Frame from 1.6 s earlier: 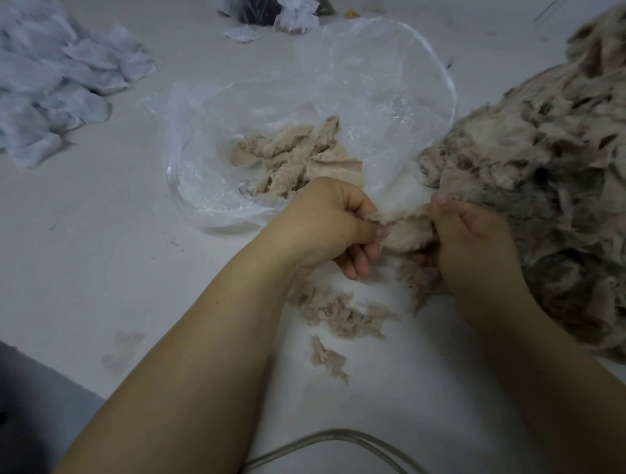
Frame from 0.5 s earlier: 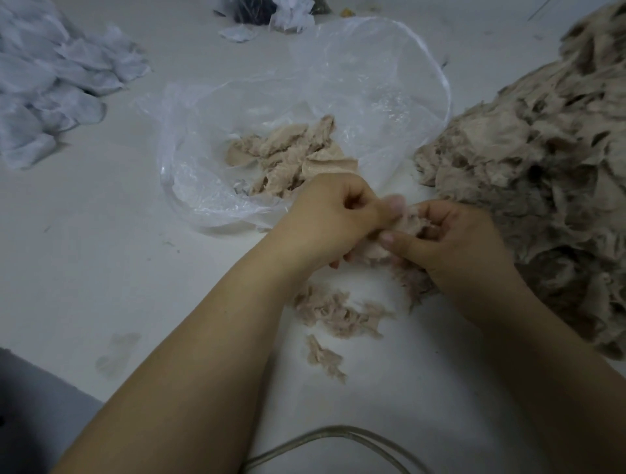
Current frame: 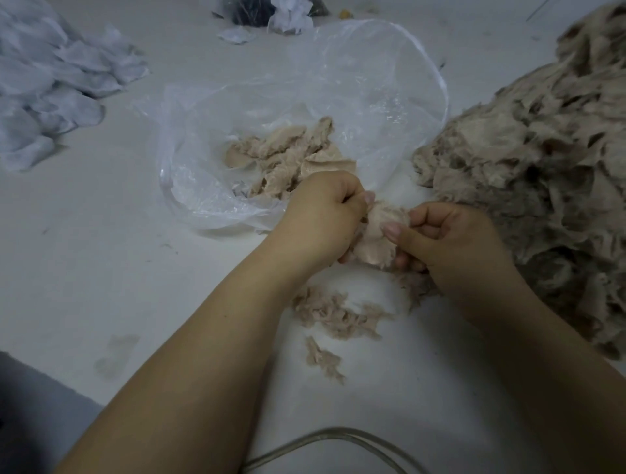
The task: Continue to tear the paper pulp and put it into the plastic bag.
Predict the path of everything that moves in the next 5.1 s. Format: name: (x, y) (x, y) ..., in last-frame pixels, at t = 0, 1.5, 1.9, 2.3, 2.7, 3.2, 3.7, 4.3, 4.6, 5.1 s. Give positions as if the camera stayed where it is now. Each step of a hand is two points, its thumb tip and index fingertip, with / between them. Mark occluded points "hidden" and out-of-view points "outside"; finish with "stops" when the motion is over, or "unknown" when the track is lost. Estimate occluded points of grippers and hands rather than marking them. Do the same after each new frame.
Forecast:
crumpled brown paper pulp piece: (379, 235) (270, 138) (255, 142) stops
flat beige paper pulp piece: (416, 285) (418, 276) (403, 255) (396, 241) (384, 221) (371, 215) (392, 238) (400, 234) (409, 233) (413, 232)
left hand: (366, 191)/(357, 221) (354, 175)/(341, 161) (407, 259)/(394, 245) (378, 219)/(374, 228) (364, 189)/(361, 201) (364, 189)/(365, 199) (388, 225)/(397, 228) (388, 229)/(373, 234) (379, 223)/(365, 243) (385, 282)/(380, 268)
right hand: (381, 223)/(398, 232) (419, 254)/(410, 229) (401, 217)/(406, 221) (422, 211)/(412, 214) (412, 232)/(408, 211) (405, 233)/(400, 207) (403, 215)/(404, 202) (390, 214)/(387, 213) (407, 204)/(406, 223) (414, 202)/(418, 210)

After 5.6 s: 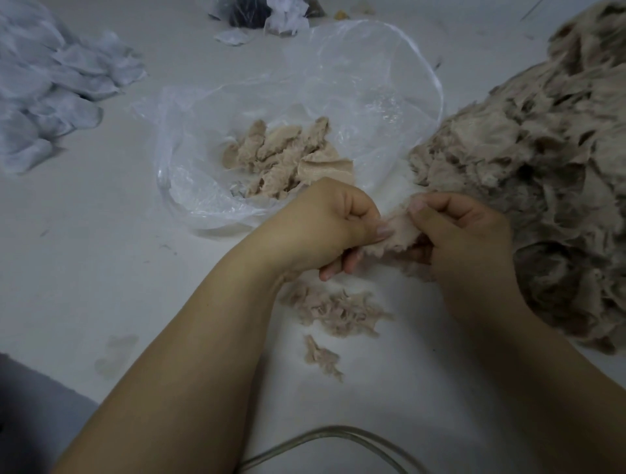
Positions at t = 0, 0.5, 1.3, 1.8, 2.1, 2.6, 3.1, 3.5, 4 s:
flat beige paper pulp piece: (396, 237) (368, 202) (380, 223) (382, 225) (382, 236) (372, 210) (385, 240) (385, 268) (381, 258)
left hand: (384, 228)/(366, 246) (363, 201)/(347, 222) (384, 197)/(363, 222) (380, 208)/(363, 241) (378, 214)/(362, 246) (368, 192)/(356, 226) (384, 226)/(368, 247) (387, 249)/(371, 261) (384, 236)/(370, 251)
right hand: (410, 197)/(407, 210) (406, 216)/(401, 220) (376, 230)/(384, 240) (425, 186)/(413, 209) (399, 204)/(397, 216) (387, 232)/(387, 246) (419, 191)/(411, 205) (391, 211)/(389, 229) (405, 196)/(419, 242)

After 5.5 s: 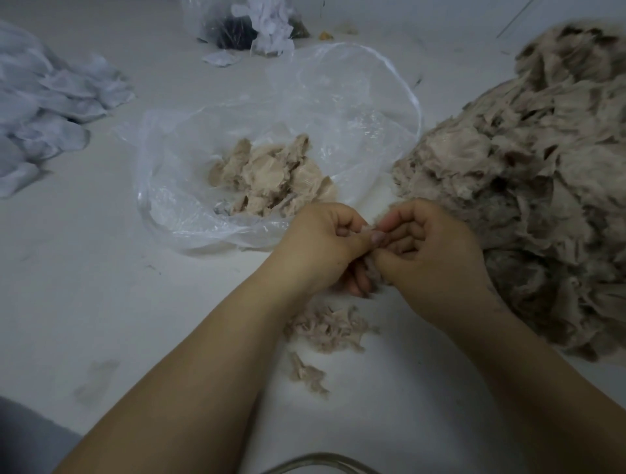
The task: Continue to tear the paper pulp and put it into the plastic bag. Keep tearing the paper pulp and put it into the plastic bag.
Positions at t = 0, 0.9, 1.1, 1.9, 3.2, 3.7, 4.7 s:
rounded beige paper pulp piece: (374, 259) (361, 228) (362, 220) (357, 221) (361, 249) (366, 236) (307, 237)
left hand: (380, 236)/(370, 246) (342, 211)/(336, 214) (338, 204)/(330, 205) (347, 213)/(340, 218) (370, 214)/(361, 231) (346, 219)/(336, 235) (433, 233)/(430, 250)
right hand: (369, 245)/(378, 232) (393, 245)/(381, 225) (406, 247)/(390, 233) (366, 241)/(360, 225) (416, 233)/(398, 218) (410, 235)/(412, 198) (441, 226)/(427, 266)

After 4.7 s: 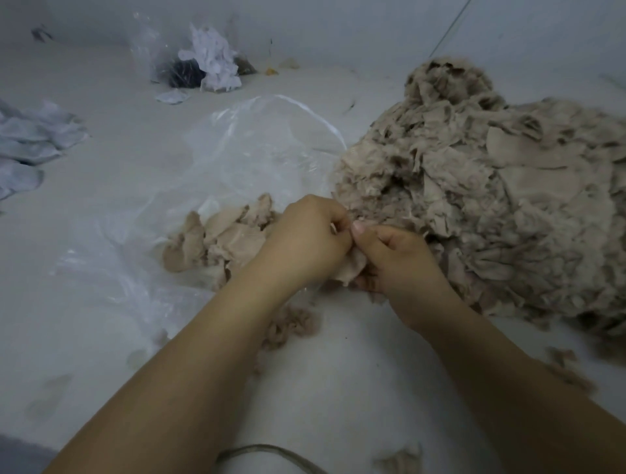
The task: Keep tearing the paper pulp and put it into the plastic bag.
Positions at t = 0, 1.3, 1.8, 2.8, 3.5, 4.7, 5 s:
oval brown paper pulp piece: (350, 262) (347, 281) (360, 273) (325, 218) (326, 221) (235, 174) (235, 174)
left hand: (346, 228)/(344, 243) (338, 258)/(336, 272) (340, 244)/(338, 258) (305, 205)/(313, 207) (302, 204)/(305, 209) (364, 187)/(367, 188) (357, 195)/(353, 197)
right hand: (348, 221)/(341, 255) (355, 244)/(349, 274) (378, 231)/(361, 257) (351, 233)/(332, 255) (335, 243)/(334, 238) (367, 229)/(355, 221) (359, 222)/(346, 207)

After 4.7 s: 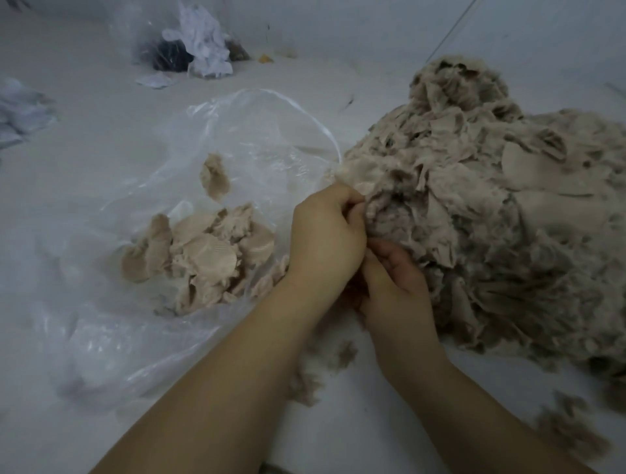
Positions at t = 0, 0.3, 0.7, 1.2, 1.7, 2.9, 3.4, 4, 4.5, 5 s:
small beige paper pulp flake: hidden hidden (362, 209) (360, 219) (357, 232) (325, 245) (339, 259) (358, 288) (356, 298) (348, 256)
left hand: (360, 200)/(363, 201) (350, 207)/(347, 210) (349, 227)/(338, 236) (349, 203)/(339, 211) (360, 224)/(351, 244) (334, 232)/(328, 238) (351, 244)/(338, 252) (364, 266)/(351, 277) (365, 275)/(353, 282) (344, 231)/(331, 258)
right hand: (361, 248)/(347, 239) (351, 241)/(338, 221) (369, 224)/(343, 230) (359, 244)/(354, 260) (367, 235)/(345, 231) (339, 252)/(344, 275) (334, 310)/(340, 312) (350, 231)/(347, 238) (337, 246)/(338, 243) (330, 253)/(326, 265)

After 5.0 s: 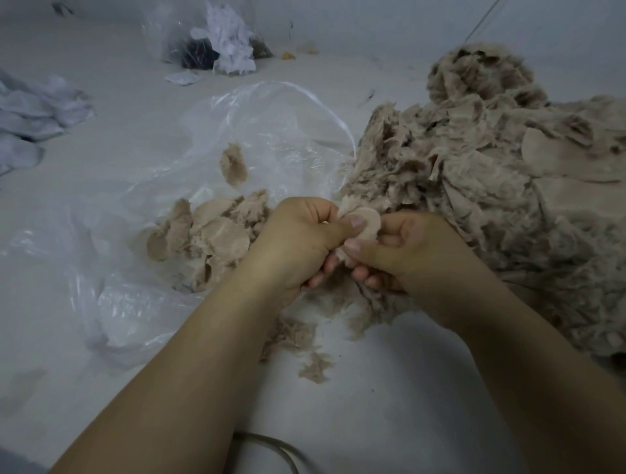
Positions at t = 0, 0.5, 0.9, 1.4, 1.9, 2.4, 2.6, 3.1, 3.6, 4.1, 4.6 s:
small beige paper pulp flake: (358, 230) (345, 219) (306, 172) stops
ragged brown paper pulp clump: hidden hidden (367, 248) (360, 234) (360, 228) (352, 225) (352, 222) (354, 218) (344, 214) (342, 219) (346, 221)
left hand: (357, 216)/(344, 241) (334, 200)/(331, 214) (348, 231)/(349, 223) (355, 238)/(349, 237) (347, 219)/(347, 229) (367, 243)/(349, 238) (359, 223)/(355, 234) (361, 235)/(359, 229) (343, 213)/(356, 222) (339, 217)/(328, 202) (344, 213)/(342, 216)
right hand: (343, 235)/(339, 248) (353, 245)/(350, 245) (357, 258)/(355, 234) (370, 237)/(360, 205) (373, 245)/(360, 219) (366, 250)/(353, 218) (368, 242)/(361, 243) (360, 241)/(357, 207) (372, 238)/(359, 233) (354, 237)/(346, 233) (359, 228)/(363, 240)

